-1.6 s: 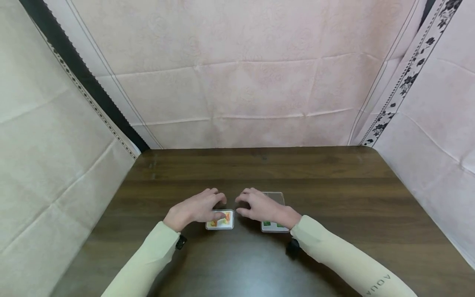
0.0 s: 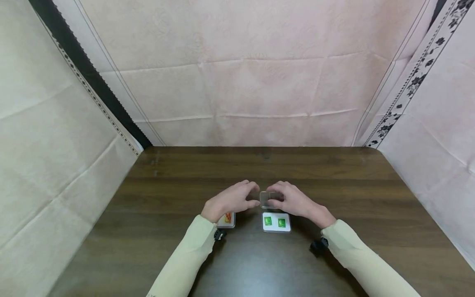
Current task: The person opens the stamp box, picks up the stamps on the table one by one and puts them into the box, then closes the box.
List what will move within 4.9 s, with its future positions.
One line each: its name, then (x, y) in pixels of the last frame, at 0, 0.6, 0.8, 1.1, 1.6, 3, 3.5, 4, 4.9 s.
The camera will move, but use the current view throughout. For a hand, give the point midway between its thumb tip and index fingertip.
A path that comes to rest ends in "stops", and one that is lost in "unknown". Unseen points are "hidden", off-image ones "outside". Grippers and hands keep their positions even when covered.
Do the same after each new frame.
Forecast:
left hand: (257, 198) (264, 195) (265, 195) (267, 195) (267, 199) (267, 201) (268, 202) (268, 204) (267, 206)
right hand: (265, 198) (273, 197) (274, 197) (276, 197) (276, 199) (276, 201) (276, 202) (277, 204) (277, 207)

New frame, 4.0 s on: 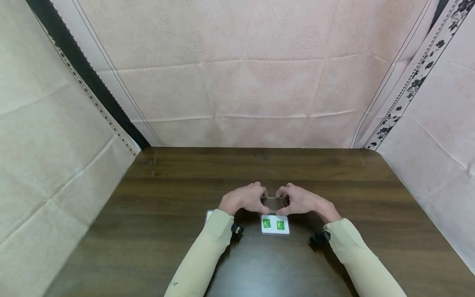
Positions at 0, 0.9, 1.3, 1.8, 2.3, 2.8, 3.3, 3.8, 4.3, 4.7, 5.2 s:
clear plastic box lid: (275, 205) (275, 207) (275, 213) (275, 217) (275, 221) (275, 223) stops
left hand: (267, 206) (266, 208) (265, 213) (266, 217) (267, 220) stops
right hand: (276, 206) (276, 209) (276, 215) (277, 219) (276, 223) stops

